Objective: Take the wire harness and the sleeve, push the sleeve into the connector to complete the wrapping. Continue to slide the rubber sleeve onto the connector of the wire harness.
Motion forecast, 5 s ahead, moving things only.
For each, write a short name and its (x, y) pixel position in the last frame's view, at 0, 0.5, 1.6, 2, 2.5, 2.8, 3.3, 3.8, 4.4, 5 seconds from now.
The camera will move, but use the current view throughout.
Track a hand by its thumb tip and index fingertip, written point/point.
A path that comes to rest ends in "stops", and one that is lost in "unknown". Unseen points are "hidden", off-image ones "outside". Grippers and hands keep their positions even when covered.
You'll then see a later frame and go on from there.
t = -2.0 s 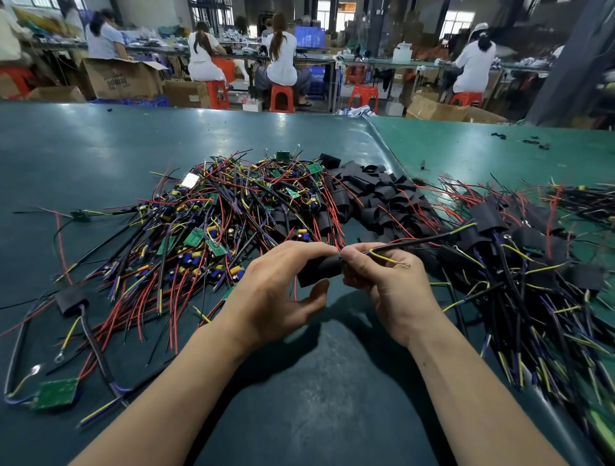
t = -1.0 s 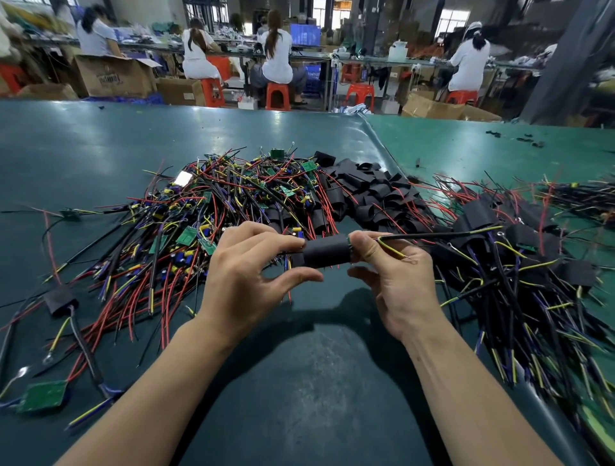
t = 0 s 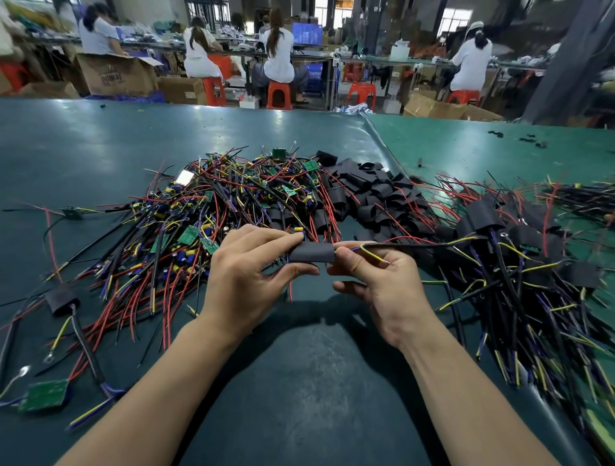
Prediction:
black rubber sleeve: (312, 253) (317, 249) (315, 256) (313, 253) (476, 203) (480, 215) stops
wire harness with circuit board: (330, 252) (335, 246) (328, 252) (327, 249) (484, 217) (487, 228) stops
wire harness with circuit board: hidden hidden hidden hidden hidden hidden hidden (247, 272) (266, 291) (299, 258)
left hand: (313, 264)/(296, 233) (311, 262)/(299, 236) (316, 271)/(308, 241) (316, 266)/(309, 235) (312, 254)/(315, 235) (305, 252)/(309, 236) (294, 265)/(284, 249) (264, 271)/(260, 265) (264, 305)/(290, 270) (312, 262)/(306, 227)
right hand: (338, 251)/(335, 249) (347, 248)/(341, 241) (331, 252)/(329, 248) (331, 254)/(333, 240) (460, 209)/(461, 210) (466, 222)/(461, 216) (375, 240)/(369, 234) (371, 242)/(365, 237) (365, 247)/(357, 245) (328, 267)/(306, 294)

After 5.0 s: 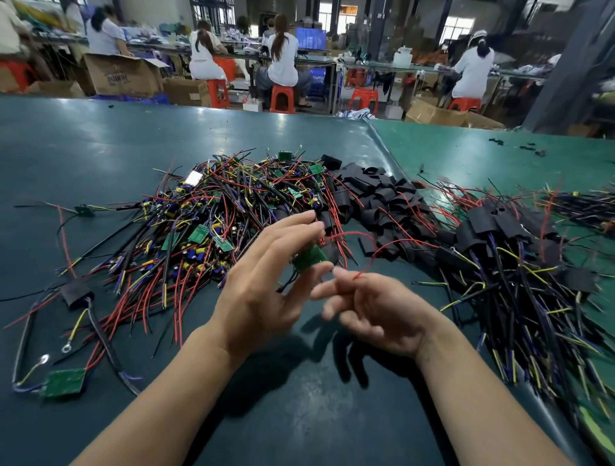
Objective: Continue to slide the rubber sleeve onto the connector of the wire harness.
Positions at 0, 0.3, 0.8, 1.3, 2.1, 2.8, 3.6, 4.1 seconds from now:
wire harness with circuit board: (308, 258) (350, 279) (407, 230) (442, 224) (425, 240) (415, 245) (412, 242) (351, 254)
black rubber sleeve: hidden hidden (368, 243) (378, 247) (344, 276) (290, 267) (300, 272) (315, 263)
left hand: (321, 261)/(317, 228) (352, 279)/(360, 260) (337, 277)/(342, 268) (367, 252)/(383, 238) (341, 284)/(352, 251) (290, 280)/(302, 248) (301, 287)/(309, 249) (314, 280)/(320, 243)
right hand: (335, 267)/(314, 292) (342, 261)/(326, 292) (413, 225)/(412, 218) (435, 229)/(438, 210) (404, 235)/(408, 221) (388, 242)/(395, 226) (387, 238)/(386, 231) (342, 258)/(348, 248)

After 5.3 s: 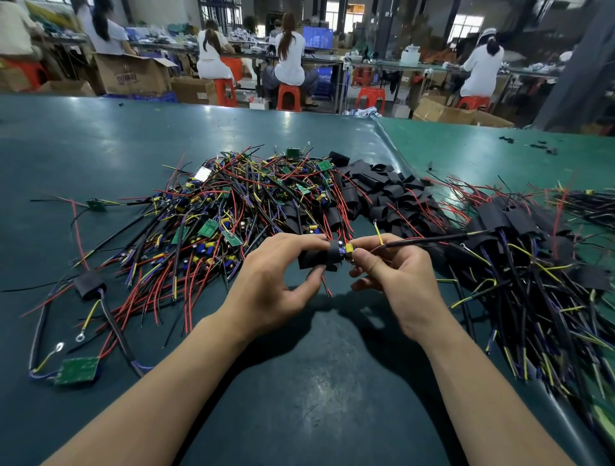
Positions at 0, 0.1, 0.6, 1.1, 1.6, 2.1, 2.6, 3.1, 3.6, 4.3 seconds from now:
wire harness with circuit board: (344, 250) (344, 250) (347, 246) (347, 247) (351, 239) (357, 240) (361, 242) (346, 242) stops
black rubber sleeve: (319, 256) (319, 255) (327, 253) (323, 253) (329, 246) (340, 251) (341, 248) (328, 248) (327, 250) (333, 249)
left hand: (321, 268)/(325, 242) (318, 268)/(322, 246) (328, 267)/(332, 246) (327, 260)/(324, 252) (324, 257)/(322, 228) (335, 267)/(330, 229) (330, 261)/(335, 229) (326, 268)/(317, 229) (318, 264)/(315, 231) (327, 264)/(326, 227)
right hand: (351, 253)/(350, 248) (350, 254)/(348, 251) (354, 246)/(354, 241) (350, 241)/(351, 245) (365, 233)/(361, 234) (367, 230)/(364, 237) (374, 232)/(374, 239) (356, 242)/(358, 241) (350, 247)/(356, 241) (339, 251)/(335, 245)

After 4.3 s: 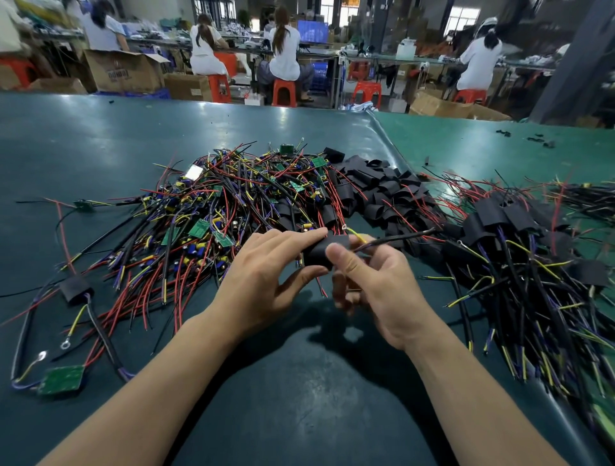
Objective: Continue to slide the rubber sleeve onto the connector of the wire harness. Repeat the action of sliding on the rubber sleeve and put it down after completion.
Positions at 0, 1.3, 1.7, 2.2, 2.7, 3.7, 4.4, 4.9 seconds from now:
wire harness with circuit board: (339, 247) (554, 254) stops
black rubber sleeve: (326, 250) (558, 242) stops
wire harness with circuit board: (223, 238) (224, 238) (218, 236) (228, 232) (336, 252) (409, 256) (429, 222) (437, 230)
left hand: (321, 265)/(319, 226) (254, 251)/(243, 238) (227, 233)/(203, 221) (239, 238)/(225, 209) (324, 261)/(331, 231) (308, 268)/(310, 252) (295, 243)/(293, 230) (286, 248)/(291, 238)
right hand: (332, 251)/(328, 245) (402, 213)/(372, 220) (402, 216)/(363, 225) (391, 218)/(356, 229) (350, 233)/(340, 233) (396, 232)/(352, 232) (423, 252)/(405, 207) (440, 216)/(420, 210)

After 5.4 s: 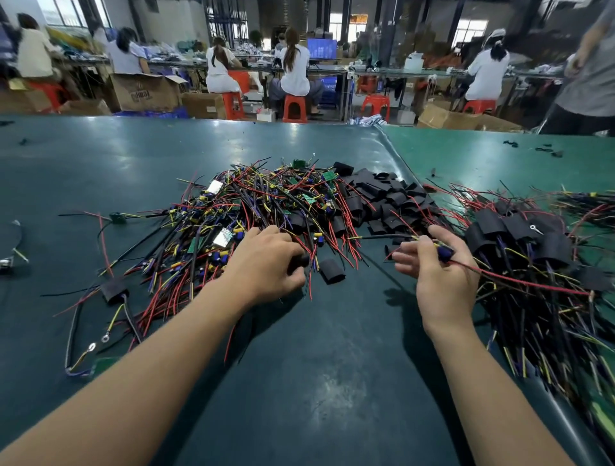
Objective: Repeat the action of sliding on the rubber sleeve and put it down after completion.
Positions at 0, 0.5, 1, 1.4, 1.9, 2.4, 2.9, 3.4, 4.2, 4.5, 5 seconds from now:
wire harness with circuit board: (441, 252) (451, 247) (433, 249) (425, 245) (428, 239) (376, 256) (394, 236) (403, 251) (389, 261) (348, 264) (341, 266)
black rubber sleeve: (299, 261) (295, 266) (298, 270) (304, 278) (307, 279) (291, 267) (296, 270) (298, 264) (296, 263) (319, 275) (322, 272)
left hand: (307, 265)/(307, 256) (298, 275)/(304, 254) (302, 281)/(305, 252) (312, 290)/(317, 259) (316, 289)/(320, 254) (301, 274)/(302, 243) (305, 278)/(307, 245) (304, 273)/(306, 246) (303, 273)/(300, 231) (322, 289)/(328, 250) (327, 284)/(328, 247)
right hand: (425, 236)/(428, 227) (420, 231)/(421, 230) (402, 239)/(400, 235) (396, 236)/(399, 236) (418, 230)/(417, 230) (370, 260)/(364, 242) (389, 240)/(381, 229) (398, 233)/(391, 235) (378, 248)/(376, 250) (344, 273)/(347, 258) (348, 277)/(350, 259)

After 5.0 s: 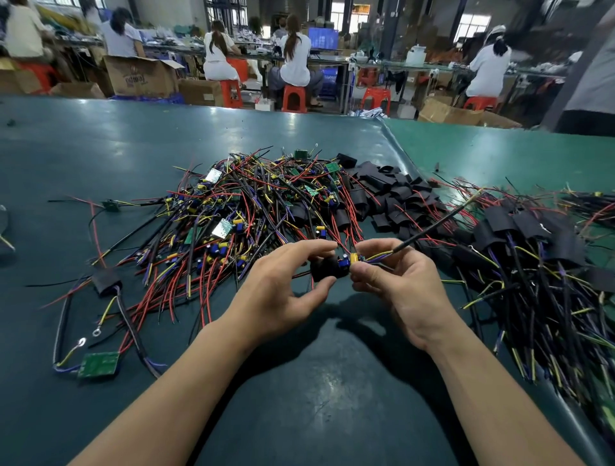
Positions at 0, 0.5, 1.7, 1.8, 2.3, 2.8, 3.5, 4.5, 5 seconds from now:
wire harness with circuit board: (347, 260) (346, 262) (345, 265) (348, 265) (343, 269) (344, 268) (345, 247) (352, 244) (331, 254)
black rubber sleeve: (327, 266) (326, 267) (327, 274) (330, 271) (325, 272) (328, 270) (331, 243) (339, 240) (325, 248)
left hand: (331, 279)/(334, 240) (332, 275)/(334, 245) (340, 287)/(334, 257) (342, 286)/(336, 254) (337, 283)/(333, 252) (343, 279)/(338, 249) (326, 244)/(314, 225) (328, 248)/(329, 227) (314, 239)/(320, 230)
right hand: (354, 272)/(356, 253) (360, 273)/(361, 256) (360, 270)/(358, 261) (362, 268)/(363, 261) (357, 275)/(357, 265) (357, 270)/(362, 260) (351, 255)/(359, 241) (365, 248)/(364, 247) (343, 259)/(341, 261)

